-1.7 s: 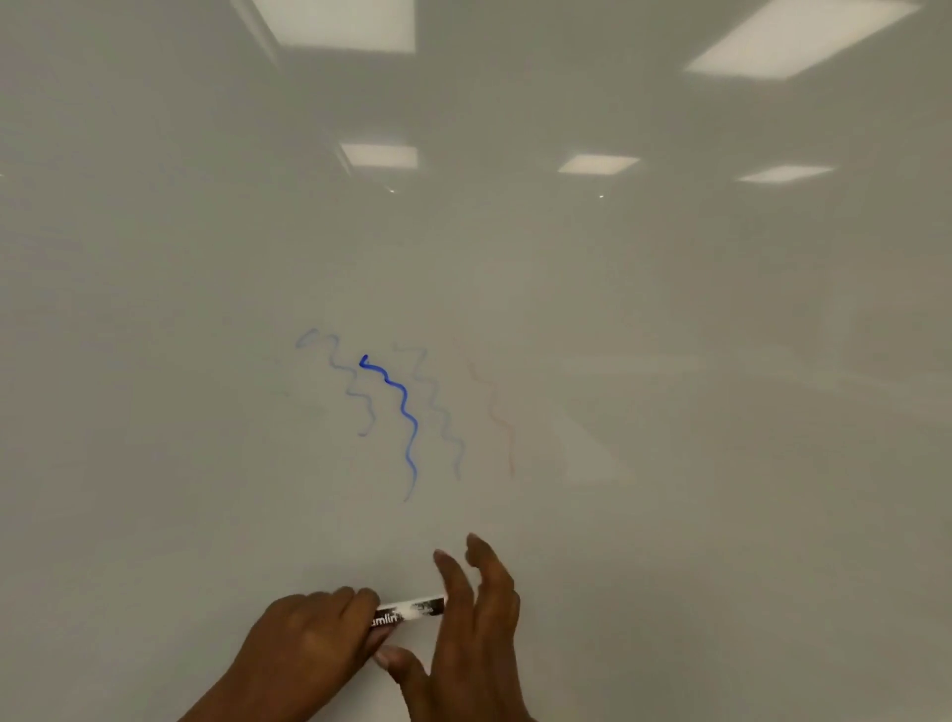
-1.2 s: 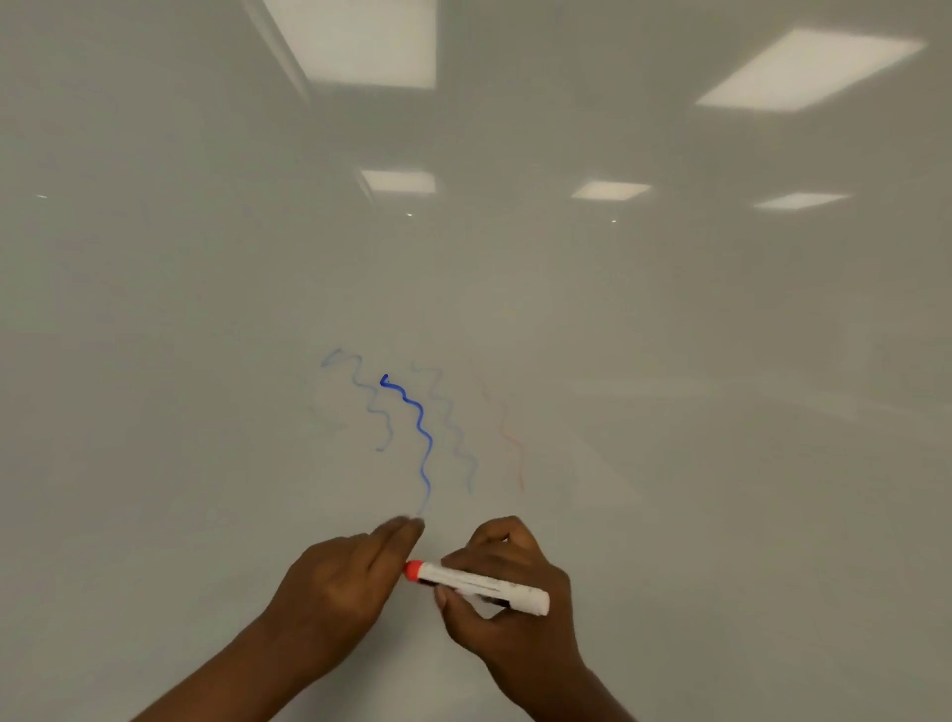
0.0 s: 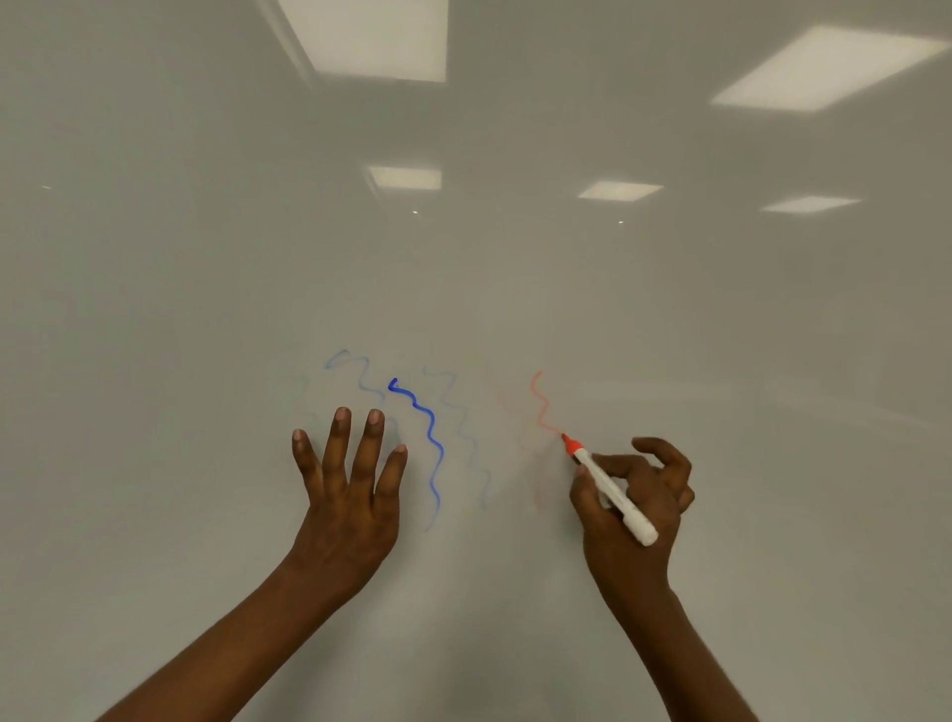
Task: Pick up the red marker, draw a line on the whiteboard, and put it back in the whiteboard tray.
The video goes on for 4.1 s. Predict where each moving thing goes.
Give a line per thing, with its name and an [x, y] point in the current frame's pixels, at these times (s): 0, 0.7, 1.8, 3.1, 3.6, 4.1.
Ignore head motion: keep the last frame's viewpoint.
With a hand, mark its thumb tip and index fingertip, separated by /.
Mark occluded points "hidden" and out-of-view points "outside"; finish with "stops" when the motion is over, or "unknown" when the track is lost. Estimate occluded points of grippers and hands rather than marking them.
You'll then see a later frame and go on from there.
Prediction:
red-capped white marker: [610, 490] [554, 636] [488, 649] outside outside outside
left hand: [357, 468]/[393, 433] [394, 545]/[411, 535] [457, 615]/[467, 557] outside outside outside
right hand: [580, 474]/[580, 477] [508, 615]/[517, 601] [419, 633]/[445, 605] outside outside outside

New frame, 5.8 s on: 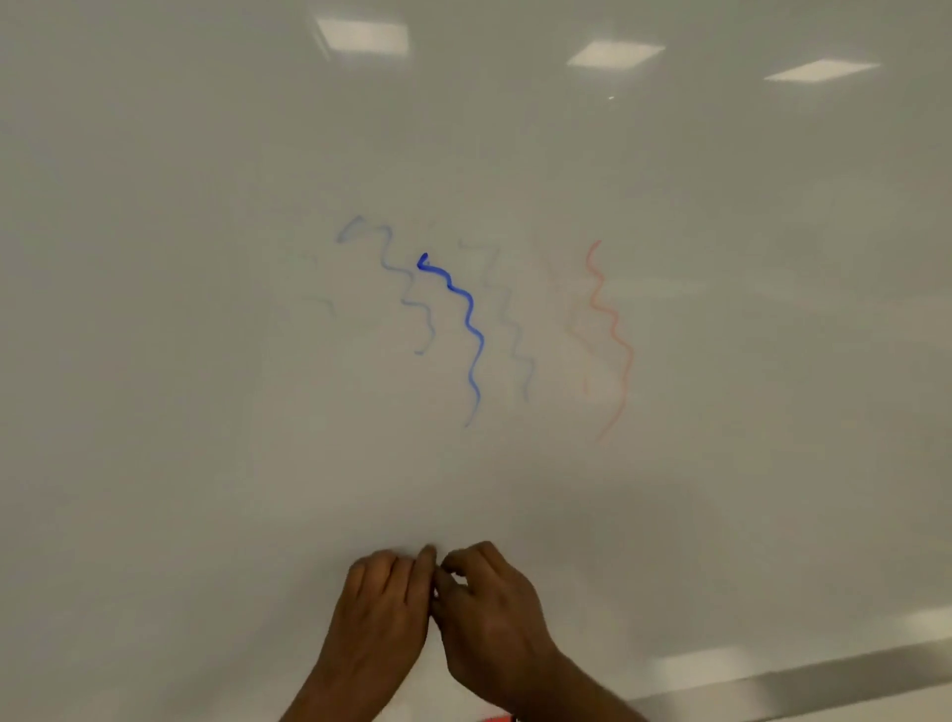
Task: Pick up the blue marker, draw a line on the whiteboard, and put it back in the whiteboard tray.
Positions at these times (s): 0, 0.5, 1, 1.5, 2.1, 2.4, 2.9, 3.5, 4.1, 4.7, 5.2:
blue-capped white marker: hidden [472, 503] [487, 472] [516, 438] [648, 328] [757, 289] [705, 308] [729, 429] [672, 417] [596, 446] [452, 525]

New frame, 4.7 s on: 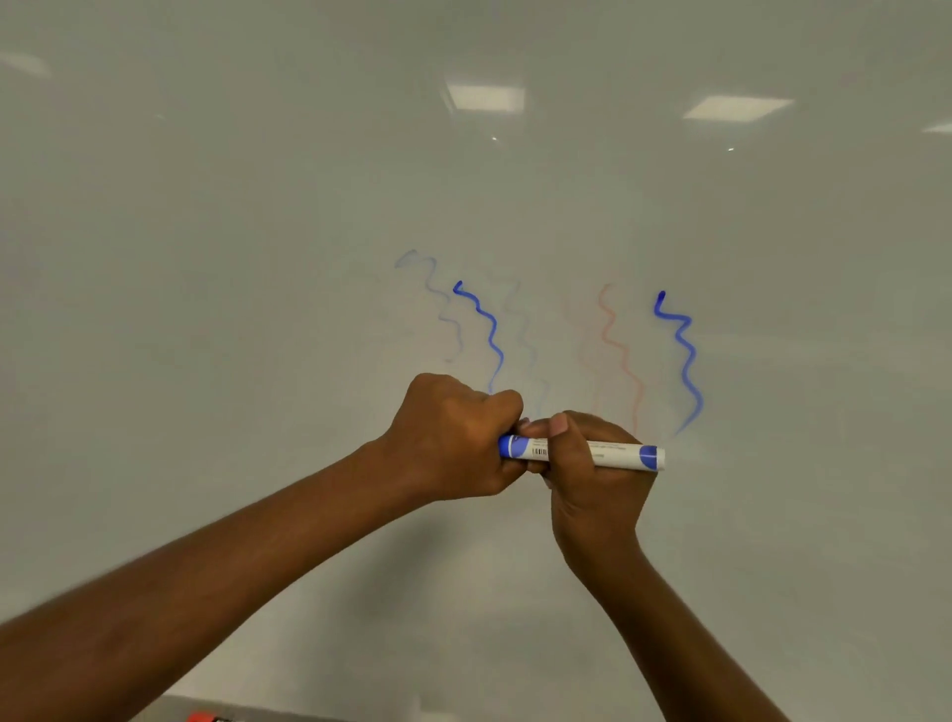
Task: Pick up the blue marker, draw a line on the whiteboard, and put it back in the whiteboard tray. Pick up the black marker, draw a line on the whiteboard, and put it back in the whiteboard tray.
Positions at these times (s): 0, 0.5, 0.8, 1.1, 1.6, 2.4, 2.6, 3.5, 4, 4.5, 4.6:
blue-capped white marker: [568, 451] [442, 498] [334, 535] [269, 588] [252, 677] [256, 709] [270, 710] stops
black-capped white marker: hidden outside outside outside outside outside outside outside outside [530, 635] [545, 622]
left hand: [541, 432]/[491, 429] [410, 499]/[378, 499] [316, 533]/[281, 538] [258, 593]/[229, 592] outside/[223, 651] outside/[221, 716] outside outside outside [484, 663]/[507, 639] [532, 633]/[532, 612]
right hand: [552, 411]/[521, 426] [416, 468]/[393, 493] [324, 516]/[336, 500] [258, 590]/[278, 565] [262, 698]/[268, 684] outside outside outside outside [548, 626]/[534, 634] [564, 603]/[547, 619]

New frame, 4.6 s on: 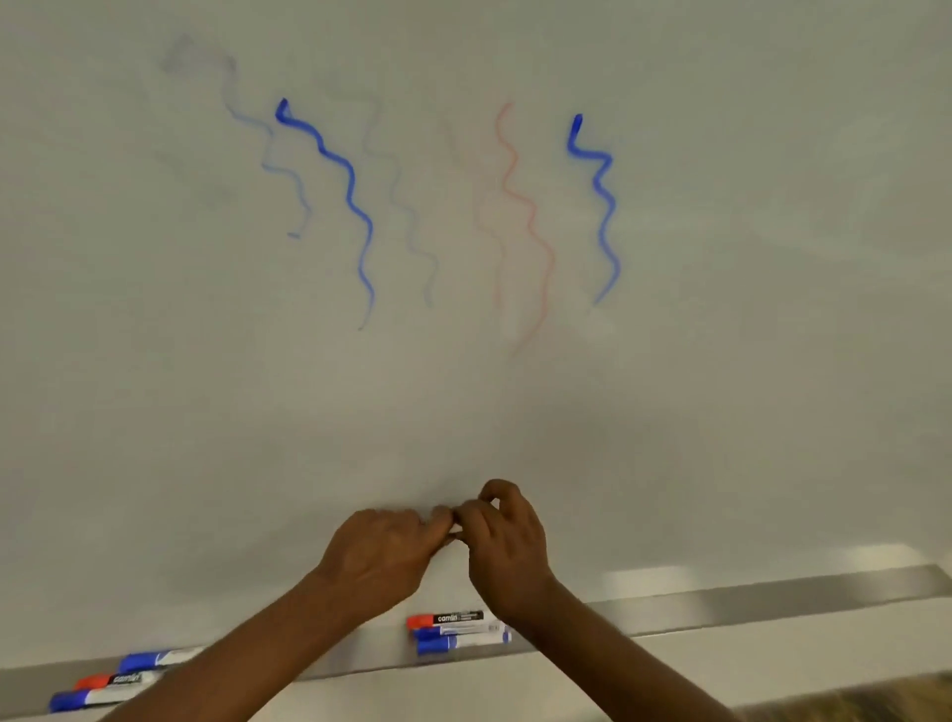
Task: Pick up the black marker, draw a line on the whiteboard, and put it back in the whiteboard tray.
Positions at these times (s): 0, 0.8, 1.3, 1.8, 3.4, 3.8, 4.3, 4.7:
black-capped white marker: [455, 524] [604, 320] [729, 196] [743, 296] hidden [284, 420] [128, 514] [147, 619]
left hand: [443, 536]/[442, 516] [541, 309]/[515, 295] [470, 137]/[557, 4] [527, 133]/[537, 124] unknown
right hand: [473, 504]/[458, 520] [532, 310]/[528, 275] [694, 140]/[684, 139] [712, 250]/[690, 255] unknown

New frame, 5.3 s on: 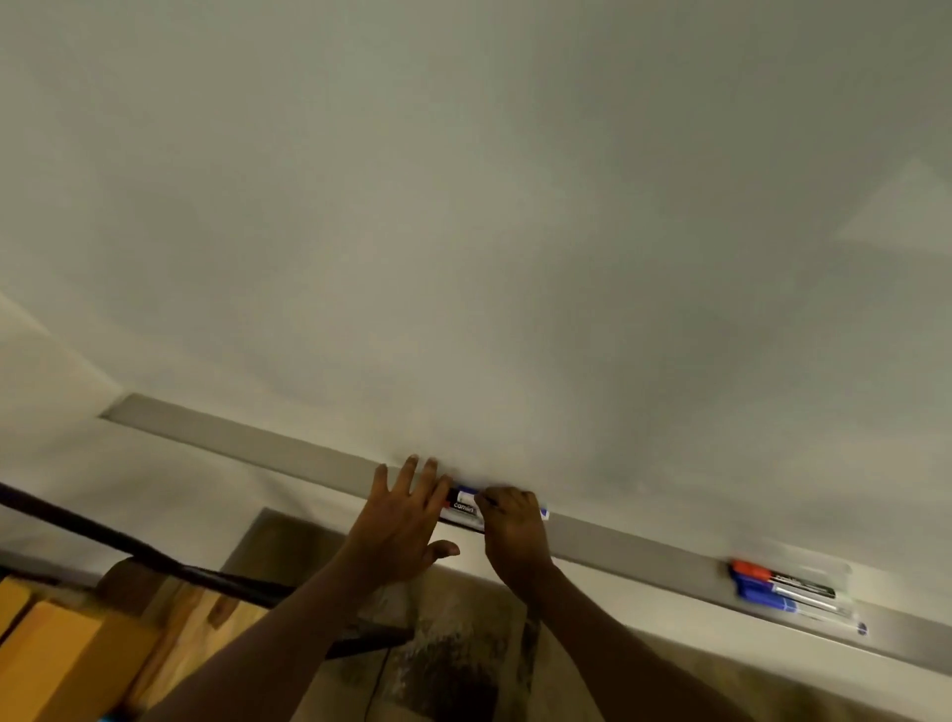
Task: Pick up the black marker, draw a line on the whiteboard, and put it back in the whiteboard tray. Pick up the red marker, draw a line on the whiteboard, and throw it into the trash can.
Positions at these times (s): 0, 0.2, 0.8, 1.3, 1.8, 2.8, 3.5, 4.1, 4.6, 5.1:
red-capped white marker: [790, 582] [790, 582] [790, 582] [790, 582] [780, 578] [793, 581] outside outside hidden hidden
left hand: [458, 543]/[422, 502] [456, 546]/[422, 506] [568, 574]/[535, 523] [722, 631]/[689, 571] [765, 635]/[741, 576] [762, 613]/[771, 582] outside unknown
right hand: [489, 532]/[478, 508] [493, 522]/[481, 508] [584, 545]/[574, 524] [768, 598]/[761, 575] [795, 613]/[798, 586] [809, 613]/[819, 592] outside unknown

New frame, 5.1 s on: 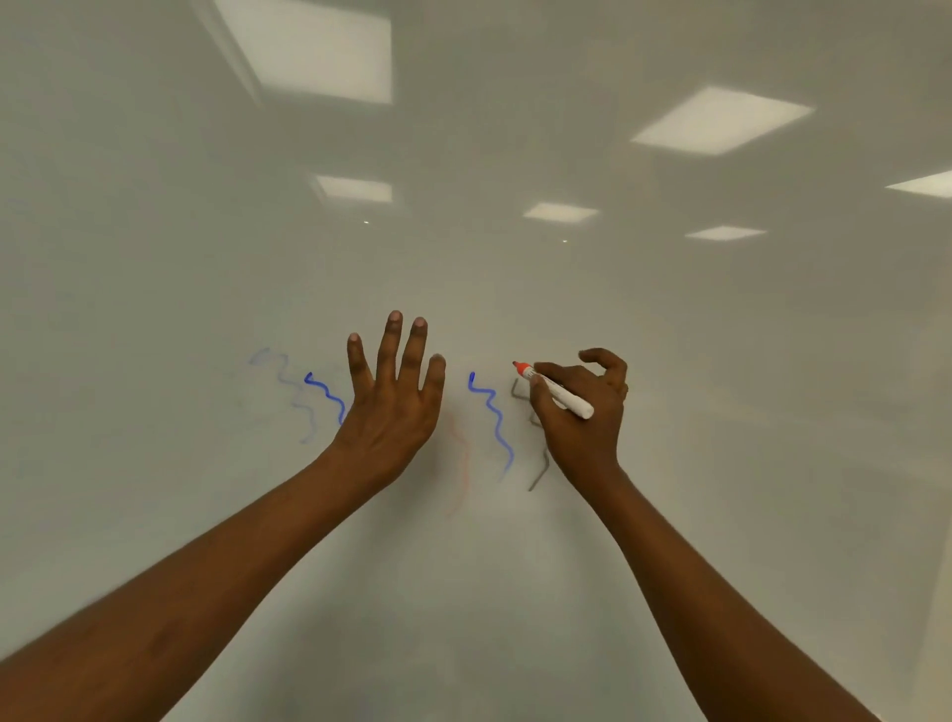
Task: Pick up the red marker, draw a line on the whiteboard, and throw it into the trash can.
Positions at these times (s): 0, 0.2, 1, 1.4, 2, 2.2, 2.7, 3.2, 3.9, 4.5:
red-capped white marker: [553, 389] [505, 368] [536, 466] [467, 509] [379, 573] [368, 581] [362, 632] [501, 698] outside outside
left hand: [380, 384]/[422, 347] [393, 371]/[415, 340] [380, 405]/[402, 384] [378, 492]/[387, 456] [361, 581]/[346, 517] [353, 590]/[340, 521] [342, 640]/[353, 569] [459, 685]/[474, 634] outside outside
right hand: [541, 372]/[535, 371] [497, 349]/[488, 351] [529, 440]/[521, 448] [440, 497]/[434, 493] [339, 554]/[323, 560] [332, 568]/[314, 577] [311, 641]/[303, 623] outside/[509, 663] outside outside

